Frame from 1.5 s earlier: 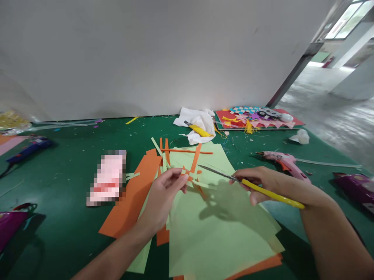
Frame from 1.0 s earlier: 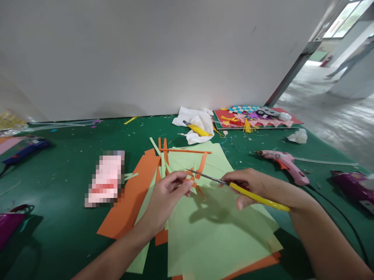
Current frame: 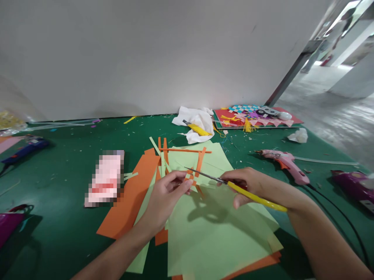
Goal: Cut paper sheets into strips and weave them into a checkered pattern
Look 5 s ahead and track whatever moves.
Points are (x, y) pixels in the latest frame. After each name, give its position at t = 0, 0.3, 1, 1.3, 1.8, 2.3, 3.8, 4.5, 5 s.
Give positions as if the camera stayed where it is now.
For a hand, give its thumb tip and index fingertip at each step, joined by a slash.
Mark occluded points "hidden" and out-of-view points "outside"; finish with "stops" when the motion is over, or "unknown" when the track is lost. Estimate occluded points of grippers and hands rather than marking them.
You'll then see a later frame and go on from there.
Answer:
scissors with red and yellow handles: (230, 184) (229, 183) (230, 182) (231, 170) (228, 159) (225, 162) (233, 167) stops
small woven checkered paper piece: (191, 177) (190, 177) (190, 177) (189, 176) (188, 177) (187, 179) (198, 190) hidden hidden
left hand: (192, 180)/(190, 180) (191, 179)/(189, 180) (191, 179)/(190, 178) (191, 178)/(190, 178) (189, 177)/(189, 176) (189, 176)/(188, 181) (194, 186)/(196, 176) (183, 182)/(189, 171) (184, 183)/(190, 174)
right hand: (228, 209)/(221, 190) (227, 208)/(222, 190) (227, 204)/(221, 188) (223, 182)/(224, 172) (232, 164)/(226, 158) (230, 169)/(225, 161) (203, 190)/(209, 197) (197, 190)/(201, 177) (205, 177)/(203, 184)

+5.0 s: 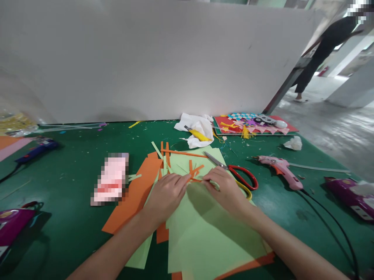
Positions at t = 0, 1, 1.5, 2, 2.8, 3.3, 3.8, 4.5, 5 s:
bunch of orange and green paper offcuts: (195, 174) (189, 185) (188, 184) (188, 189) (188, 177) (172, 177) (171, 180) (165, 176) (164, 181)
left hand: (184, 185)/(190, 176) (177, 175)/(182, 167) (183, 182)/(187, 173) (182, 181)/(188, 176) (172, 164)/(185, 162) (167, 160)/(182, 163) (166, 164)/(176, 168) (163, 161)/(166, 170) (155, 159)/(166, 169)
right hand: (204, 180)/(203, 186) (192, 185)/(193, 179) (198, 194)/(197, 185) (200, 190)/(201, 191) (191, 185)/(194, 180) (177, 185)/(174, 184) (168, 171)/(166, 176) (188, 170)/(182, 163) (187, 175)/(181, 170)

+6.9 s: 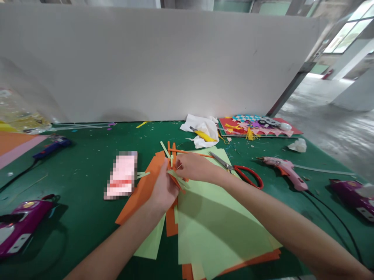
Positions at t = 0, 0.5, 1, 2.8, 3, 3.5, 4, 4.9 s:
long orange paper strip: (191, 152) (191, 152) (191, 152) (193, 152) (193, 151) (193, 149) (198, 141) (195, 176)
bunch of orange and green paper offcuts: (176, 177) (180, 188) (184, 199) hidden hidden hidden hidden hidden
right hand: (181, 169)/(181, 171) (143, 175)/(139, 177) (149, 166)/(147, 170) (208, 152)/(203, 157) (206, 151)/(203, 155) (207, 154)/(203, 156) (210, 146)/(211, 149) (210, 188)/(196, 187)

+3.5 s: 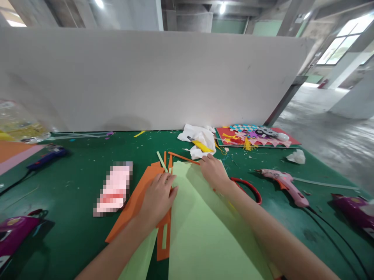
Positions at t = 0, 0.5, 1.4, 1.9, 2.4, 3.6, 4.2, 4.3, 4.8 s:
long orange paper strip: (189, 160) (194, 153) (189, 192) (189, 192) (189, 193) (189, 193) (188, 190) stops
left hand: (175, 185)/(177, 177) (176, 184)/(177, 179) (185, 198)/(193, 193) (186, 199)/(193, 193) (186, 199)/(192, 193) (193, 207)/(193, 195) (191, 205)/(192, 201) (191, 205)/(192, 201) (189, 205)/(191, 191)
right hand: (204, 166)/(200, 168) (206, 158)/(207, 162) (203, 207)/(189, 206) unknown

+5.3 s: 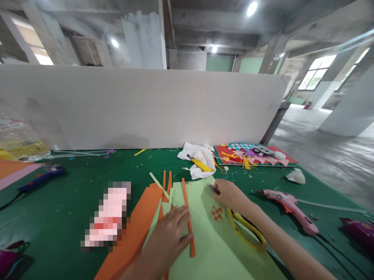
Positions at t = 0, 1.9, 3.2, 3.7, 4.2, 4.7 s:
scissors with red and yellow handles: (233, 212) (220, 168) stops
yellow utility knife: (200, 164) (201, 143) (221, 193) (230, 224) (233, 255) (233, 254)
left hand: (190, 233)/(192, 217) (189, 230)/(196, 215) (196, 235)/(196, 215) (196, 233)/(195, 220) (197, 235)/(197, 226) (198, 247)/(197, 231)
right hand: (219, 193)/(216, 191) (202, 149)/(202, 147) (226, 203)/(222, 191) (239, 235)/(226, 216) (239, 261)/(232, 247) (239, 262)/(231, 247)

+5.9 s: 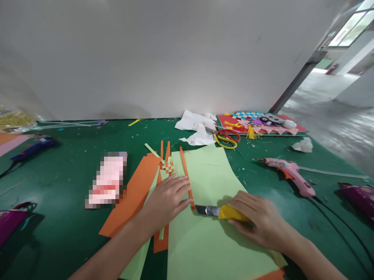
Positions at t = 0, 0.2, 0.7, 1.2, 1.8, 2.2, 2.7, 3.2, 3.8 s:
yellow utility knife: (226, 212) (228, 217) (225, 216) (223, 225) (218, 234) stops
left hand: (192, 201)/(193, 188) (192, 201)/(192, 192) (193, 201)/(193, 195) (193, 201)/(192, 196) (193, 200)/(191, 197) stops
right hand: (232, 219)/(226, 210) (234, 222)/(231, 217) (232, 221)/(226, 214) (230, 232)/(226, 223) (223, 243)/(228, 246) (224, 246)/(230, 248) (225, 244)/(230, 248) (224, 243)/(230, 246) (222, 240)/(228, 244)

